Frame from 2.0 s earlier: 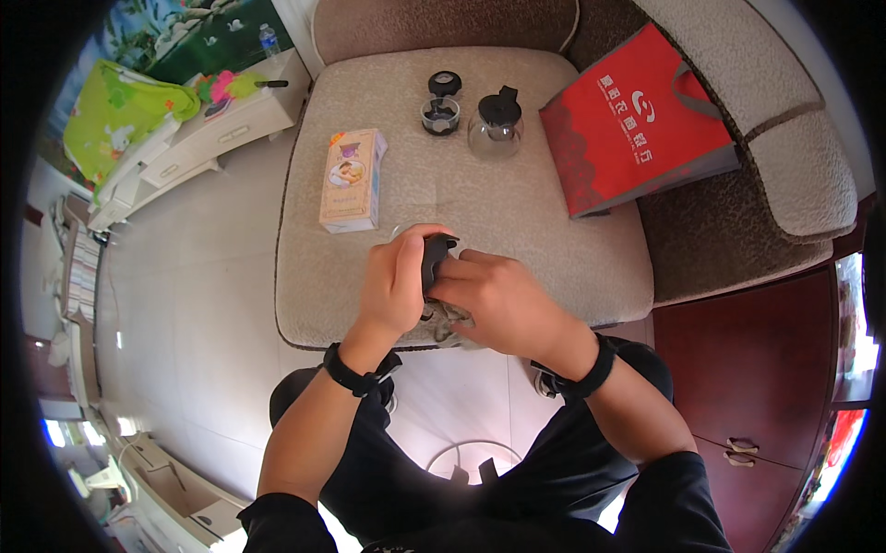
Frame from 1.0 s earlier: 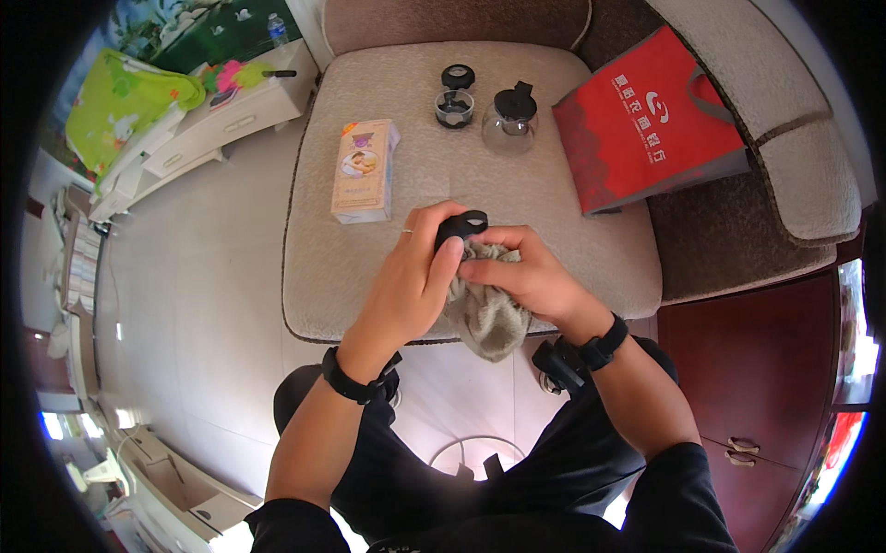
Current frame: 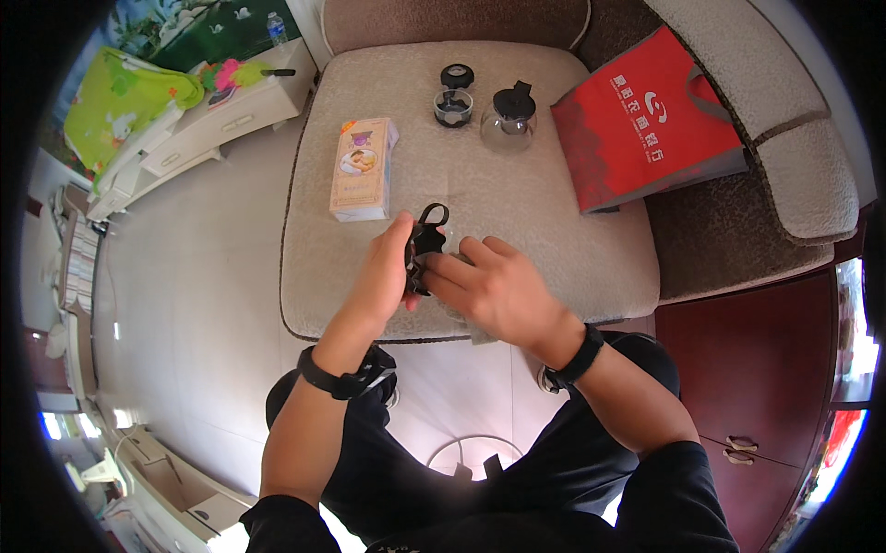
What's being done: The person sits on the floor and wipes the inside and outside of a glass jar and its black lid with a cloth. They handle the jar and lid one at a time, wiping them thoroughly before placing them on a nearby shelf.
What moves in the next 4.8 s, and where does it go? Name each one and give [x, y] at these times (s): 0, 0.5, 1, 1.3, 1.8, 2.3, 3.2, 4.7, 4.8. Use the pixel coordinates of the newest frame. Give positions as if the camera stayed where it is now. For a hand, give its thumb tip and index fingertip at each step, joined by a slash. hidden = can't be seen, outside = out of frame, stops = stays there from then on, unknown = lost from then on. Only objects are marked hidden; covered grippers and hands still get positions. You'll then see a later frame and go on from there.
grey-green cloth: [478, 329] [491, 312] [465, 328] [507, 273] [524, 291] [565, 285] [549, 287] [531, 261] [533, 263]
black plastic cup holder with handle: [425, 249] [445, 251] [448, 276] [426, 234] [484, 245] [470, 248] [470, 248] [525, 190] [527, 191]
clear glass cup: [420, 223] [420, 223] [420, 223] [420, 223] [420, 223] [429, 229] [476, 243] [525, 185] [527, 186]
left hand: [404, 209]/[443, 236] [461, 269]/[435, 197] [447, 241]/[460, 243] [401, 202]/[405, 198] [488, 271]/[473, 253] [424, 260]/[417, 205] [471, 279]/[468, 222] [510, 213]/[510, 155] [518, 211]/[511, 156]
right hand: [456, 293]/[442, 282] [459, 296]/[452, 280] [466, 317]/[457, 305] [505, 257]/[501, 233] [520, 278]/[540, 265] [558, 251]/[572, 244] [540, 270]/[551, 265] stops

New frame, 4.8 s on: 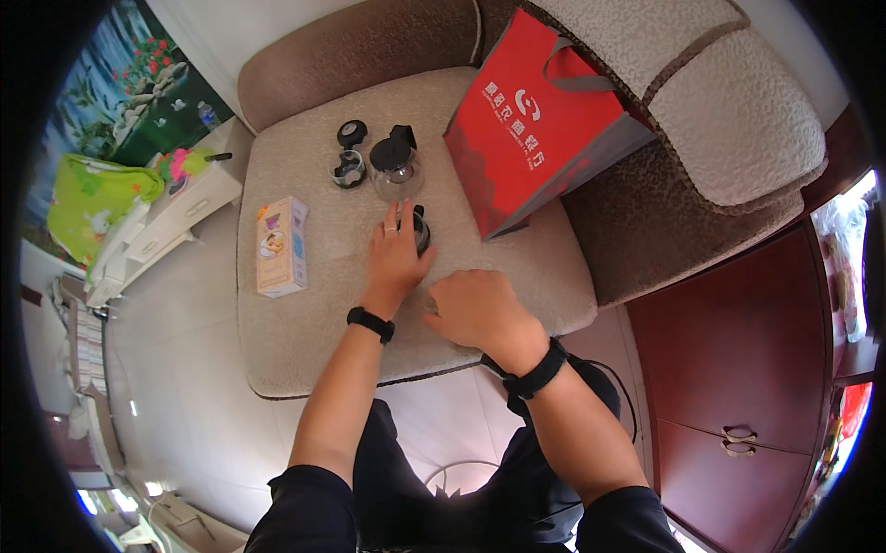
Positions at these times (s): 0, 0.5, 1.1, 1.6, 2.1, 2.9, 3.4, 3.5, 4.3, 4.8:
grey-green cloth: [431, 306] [509, 310] [491, 302] [485, 300] [377, 301] [359, 320] [351, 320] [377, 300] [366, 299] [329, 317]
black plastic cup holder with handle: [349, 173] [351, 172] [363, 229] [354, 285] [307, 299] stops
clear glass cup: [347, 167] [348, 165] [359, 224] [349, 276] [326, 334] [301, 318] [317, 311] [317, 315] [342, 307] [319, 312]
left hand: [430, 250]/[408, 201] [347, 191]/[339, 166] [364, 245]/[363, 239] [356, 289]/[346, 289] [345, 336]/[341, 325] [338, 327]/[291, 299] [301, 306]/[309, 291] [303, 313]/[310, 294] [305, 290]/[340, 265] [315, 303]/[331, 278]
right hand: [433, 315]/[448, 306] [434, 331]/[445, 324] [418, 328]/[421, 326] [412, 335]/[419, 324] [378, 256]/[375, 250] [352, 315]/[347, 301] [359, 314]/[340, 294] [373, 291]/[358, 271] [369, 291]/[353, 272] [335, 343]/[316, 322]

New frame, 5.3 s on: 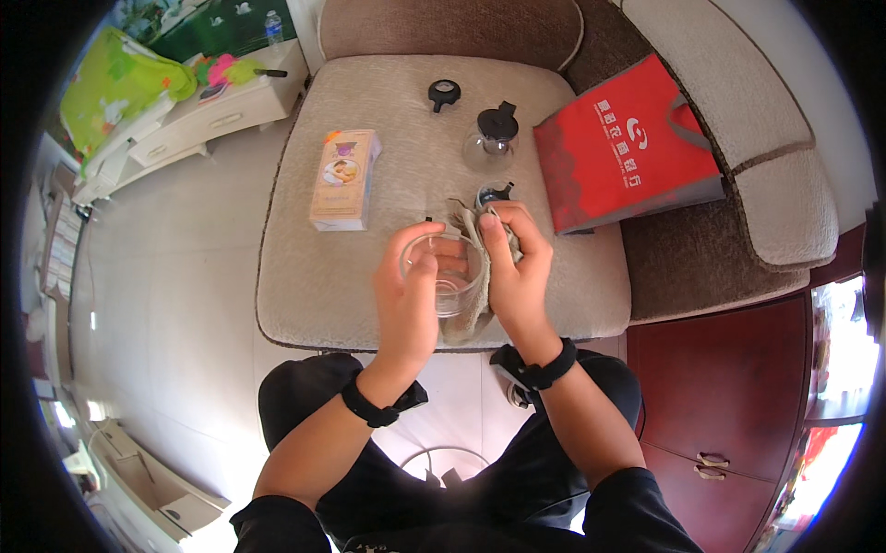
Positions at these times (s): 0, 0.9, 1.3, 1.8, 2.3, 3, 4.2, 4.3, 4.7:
grey-green cloth: [478, 270] [494, 274] [452, 258] [488, 263] [472, 259] [492, 261] [464, 267] [474, 262] [495, 261]
clear glass cup: [444, 272] [461, 270] [418, 248] [443, 256] [429, 248] [451, 266] [421, 222] [427, 230] [457, 256]
left hand: [431, 246]/[441, 224] [446, 245]/[451, 215] [373, 220]/[417, 207] [391, 201]/[452, 212] [383, 214]/[418, 207] [395, 214]/[448, 223] [409, 205]/[402, 190] [397, 203]/[416, 195] [415, 207]/[456, 215]
right hand: [485, 221]/[485, 219] [493, 213]/[490, 220] [436, 268]/[451, 246] [488, 229]/[507, 209] [455, 253]/[476, 234] [497, 220]/[513, 215] [456, 253]/[475, 237] [467, 249]/[479, 237] [504, 207]/[497, 206]

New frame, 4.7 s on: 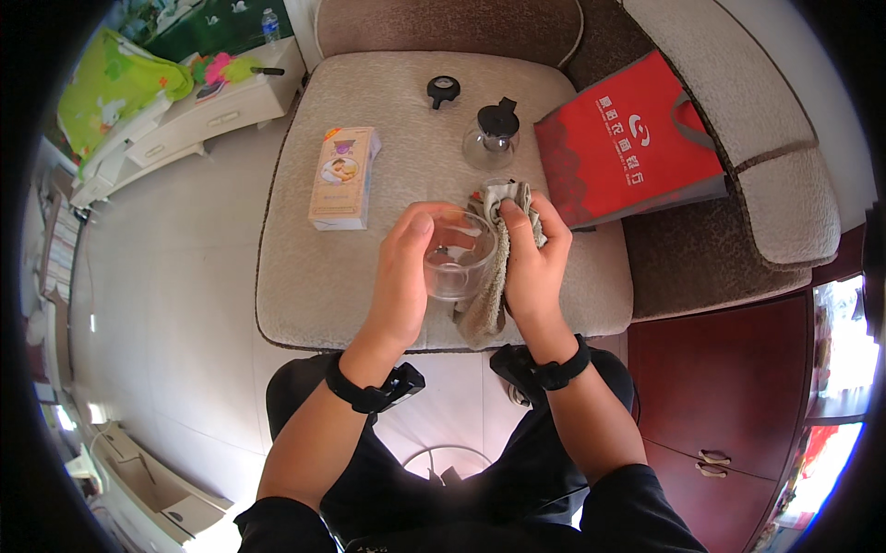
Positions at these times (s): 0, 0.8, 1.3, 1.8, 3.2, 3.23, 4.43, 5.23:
grey-green cloth: [496, 260] [466, 271] [525, 242] [471, 288] [453, 318] [450, 320] [380, 374] [437, 373]
clear glass cup: [457, 256] [425, 223] [464, 255] [439, 249] [421, 282] [418, 284] [404, 290] [419, 314]
left hand: [413, 207]/[455, 213] [361, 202]/[435, 205] [459, 242]/[450, 190] [437, 215]/[452, 216] [434, 319]/[441, 242] [434, 325]/[443, 246] [424, 296]/[417, 249] [440, 334]/[440, 264]
right hand: [504, 205]/[497, 205] [421, 301]/[432, 264] [504, 204]/[510, 199] [470, 237]/[489, 219] [449, 329]/[423, 295] [449, 334]/[423, 302] [421, 312]/[408, 304] [442, 305]/[419, 302]

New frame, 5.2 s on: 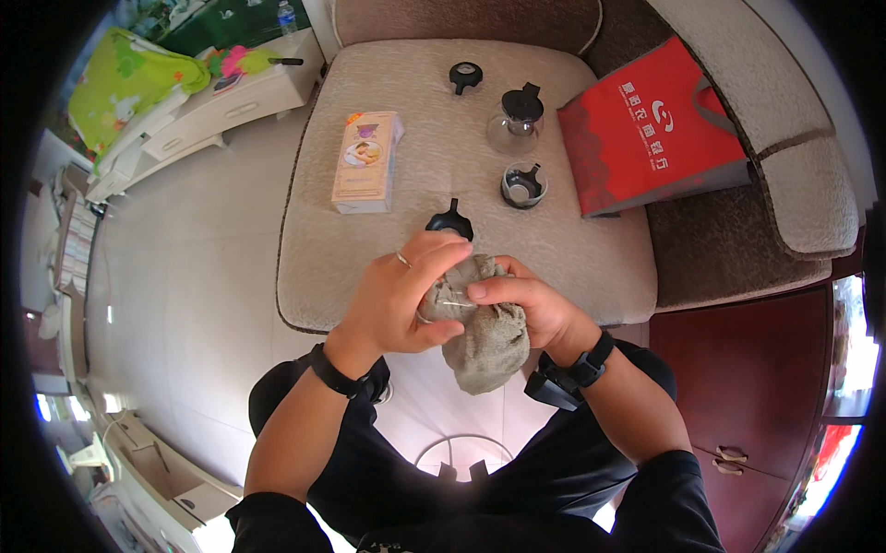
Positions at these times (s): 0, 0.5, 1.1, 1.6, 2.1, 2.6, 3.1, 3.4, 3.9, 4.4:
grey-green cloth: [482, 329] [457, 310] [485, 308] [491, 253] [504, 253] [504, 253] [504, 253] [509, 246] [500, 240] [543, 226]
black plastic cup holder with handle: [448, 228] [448, 228] [448, 228] [448, 228] [453, 234] [462, 203] [416, 219] [427, 226] [441, 256] [472, 249]
clear glass cup: [446, 293] [452, 283] [403, 253] [401, 221] [407, 227] [391, 241] stops
left hand: [466, 315]/[466, 244] [440, 253]/[455, 243] [395, 207]/[415, 236] [381, 203]/[392, 191] [417, 245]/[391, 231] [390, 272]/[381, 238] [431, 243]/[416, 232] [433, 239]/[432, 216] [458, 272]/[451, 255] [467, 274]/[465, 254]
right hand: [468, 286]/[444, 284] [450, 331]/[441, 307] [481, 284]/[476, 276] [513, 262]/[518, 245] [478, 268]/[476, 245] [485, 220]/[489, 223] [489, 249]/[487, 205] [516, 274]/[503, 243] [475, 266]/[479, 222] [488, 234]/[499, 196]

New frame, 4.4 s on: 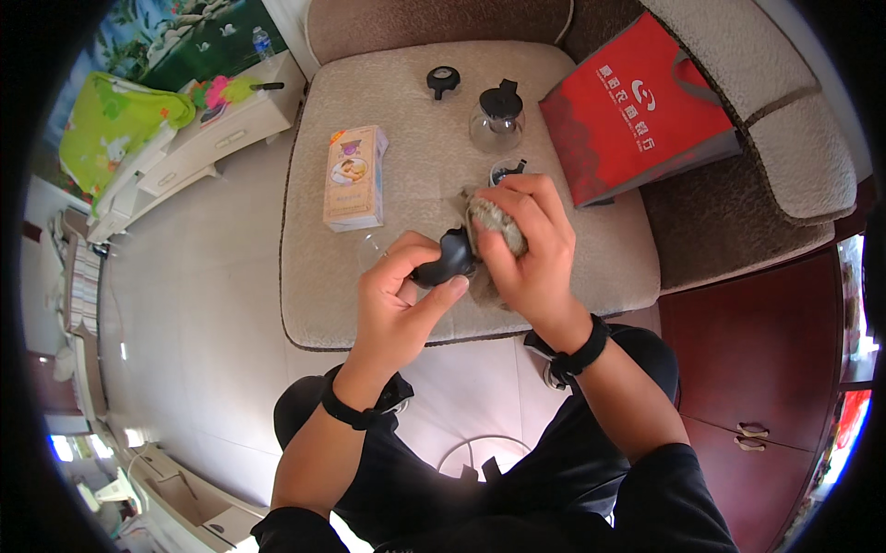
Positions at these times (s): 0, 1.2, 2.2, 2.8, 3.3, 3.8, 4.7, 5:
grey-green cloth: [494, 235] [537, 207] [515, 203] [504, 240] [497, 242] [452, 265] [508, 249] [499, 250]
black plastic cup holder with handle: [447, 260] [493, 264] [455, 235] [465, 278] [445, 260] [405, 257] [451, 266] [431, 267]
left hand: [459, 280]/[455, 261] [483, 318]/[488, 283] [464, 265]/[463, 249] [471, 302]/[471, 281] [443, 276]/[447, 266] [388, 224]/[420, 245] [459, 289]/[461, 253] [457, 284]/[454, 259]
right hand: [475, 238]/[481, 200] [518, 215]/[526, 191] [503, 208]/[517, 177] [487, 244]/[488, 211] [510, 220]/[501, 184] [459, 301]/[460, 244] [486, 280]/[485, 231] [473, 307]/[467, 260]

